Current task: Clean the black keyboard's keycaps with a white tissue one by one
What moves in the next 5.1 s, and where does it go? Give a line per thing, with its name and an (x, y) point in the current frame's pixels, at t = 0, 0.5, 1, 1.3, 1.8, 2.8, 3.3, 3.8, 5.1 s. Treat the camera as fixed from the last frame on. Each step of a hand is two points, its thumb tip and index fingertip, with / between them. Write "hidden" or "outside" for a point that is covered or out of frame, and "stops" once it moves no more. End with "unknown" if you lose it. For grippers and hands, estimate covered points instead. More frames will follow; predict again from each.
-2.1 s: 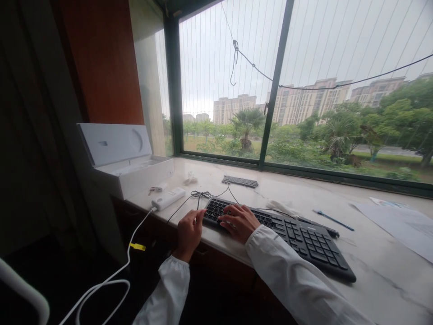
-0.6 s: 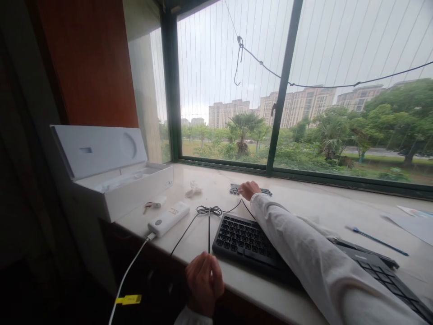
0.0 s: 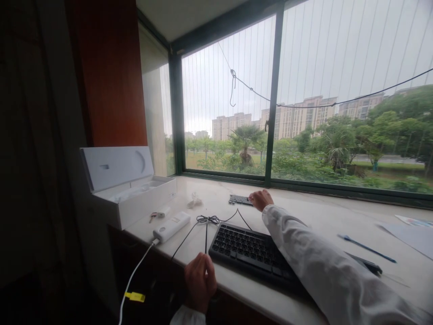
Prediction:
white tissue: (300, 233) (300, 233) (300, 233) (296, 233) (292, 217) (299, 211) (298, 211) (299, 213) (302, 217)
left hand: (206, 259)/(210, 271) (268, 218)/(265, 227) (297, 219)/(295, 217) (288, 217)/(287, 213) (297, 216)/(294, 210) (303, 216)/(299, 202) (298, 211)/(295, 206) (299, 215)/(296, 210) (301, 215)/(297, 216)
right hand: (250, 197)/(251, 202) (295, 211)/(294, 214) (293, 215)/(291, 220) (300, 231)/(298, 228) (295, 208)/(291, 211) (299, 205)/(296, 203) (298, 211)/(296, 208) (301, 209)/(292, 207) (302, 219)/(295, 215)

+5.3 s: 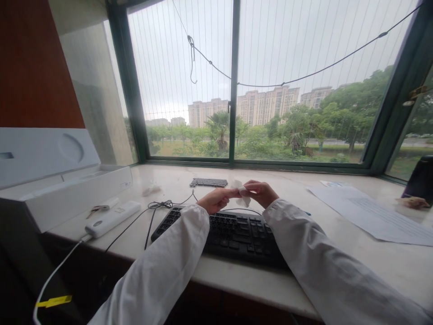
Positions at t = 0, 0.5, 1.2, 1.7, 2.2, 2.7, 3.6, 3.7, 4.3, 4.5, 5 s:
white tissue: (242, 192) (242, 188) (242, 190) (243, 189) (249, 185) (253, 198) stops
black keycap: (240, 192) (239, 190) (239, 185) (238, 186) (238, 185) (237, 184) (240, 193) (223, 191) (168, 228) (169, 233) (172, 229)
left hand: (241, 190)/(243, 193) (239, 187)/(243, 189) (242, 187)/(240, 183) (243, 189)/(237, 186) (241, 186)/(237, 183) (241, 188)/(241, 183) (240, 194)/(239, 190) (227, 194)/(224, 189) (169, 233)/(169, 229) (171, 237)/(172, 231) (169, 234)/(174, 228)
right hand: (241, 194)/(240, 191) (241, 187)/(241, 186) (241, 185)/(238, 185) (241, 186)/(237, 186) (248, 178)/(245, 184) (246, 187)/(249, 183) (239, 190)/(239, 197) (236, 192)/(236, 198) (203, 221)/(209, 227) (182, 231)/(188, 235) (175, 230)/(178, 229)

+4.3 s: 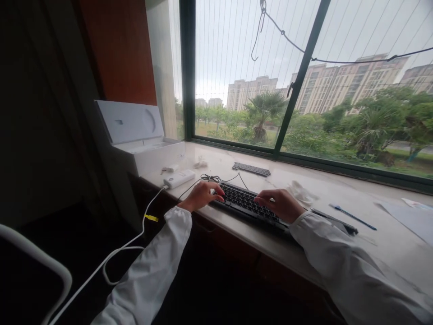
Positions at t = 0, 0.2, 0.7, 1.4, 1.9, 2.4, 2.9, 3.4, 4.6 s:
left hand: (223, 199)/(223, 197) (225, 203)/(225, 199) (221, 200)/(225, 198) (221, 200)/(225, 199) (222, 200)/(225, 199) (221, 199)/(224, 200) (222, 201)/(225, 200) (219, 196)/(220, 194) (206, 189)/(209, 194)
right hand: (255, 199)/(257, 205) (236, 201)/(238, 205) (226, 199)/(227, 199) (226, 200)/(227, 201) (225, 200)/(226, 201) (224, 200)/(226, 202) (226, 201)/(228, 204) (230, 197)/(230, 201) (226, 204)/(224, 201)

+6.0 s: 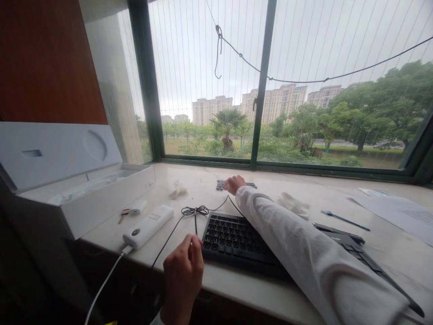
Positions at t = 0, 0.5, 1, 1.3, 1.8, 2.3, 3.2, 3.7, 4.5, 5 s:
white tissue: (294, 204) (294, 204) (294, 204) (294, 204) (294, 204) (289, 206) (294, 213) (297, 209) (302, 217) (308, 219)
black keycap: hidden hidden (277, 188) (289, 193) (288, 198) (290, 200) (293, 203) stops
left hand: (195, 240)/(200, 249) (194, 241)/(199, 254) (201, 235)/(205, 246) (289, 207)/(283, 201) (293, 204)/(291, 196) (290, 204)/(290, 198) (297, 206)/(298, 200) stops
right hand: (224, 189)/(227, 187) (224, 184)/(225, 187) (280, 188)/(277, 188) (293, 194)/(289, 194) (291, 198)/(286, 201) (296, 215)/(293, 211) (296, 203)/(283, 198) (300, 200)/(289, 198) (300, 206)/(288, 207) (302, 205)/(293, 208)

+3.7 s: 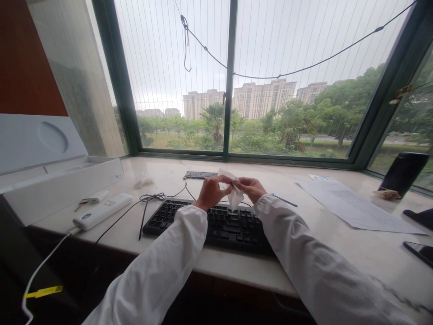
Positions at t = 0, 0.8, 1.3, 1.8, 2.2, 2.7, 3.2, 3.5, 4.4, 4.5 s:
white tissue: (233, 190) (235, 197) (240, 197) (239, 197) (239, 195) (238, 193) (237, 193) (241, 182) (239, 197) (239, 197)
right hand: (234, 182)/(231, 182) (233, 187)/(229, 190) (233, 186)/(233, 190) (232, 185)/(231, 189) (232, 183)/(232, 186) (234, 181)/(231, 184) (232, 181)/(232, 182) (242, 171)/(239, 173) (240, 188)/(242, 184) (237, 182)/(237, 181)

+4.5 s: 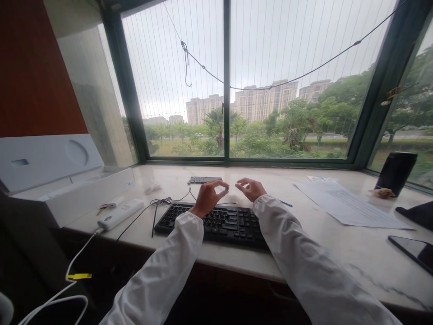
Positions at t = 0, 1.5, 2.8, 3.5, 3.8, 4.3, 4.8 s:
black keycap: (227, 187) (165, 223) (167, 222) (168, 220) hidden hidden hidden
left hand: (228, 191)/(229, 187) (165, 225)/(168, 222) (166, 222)/(169, 221) (166, 221)/(168, 220) (167, 224)/(168, 220) stops
right hand: (235, 186)/(236, 184) (190, 219)/(195, 224) (169, 223)/(169, 223) (168, 222)/(171, 221) stops

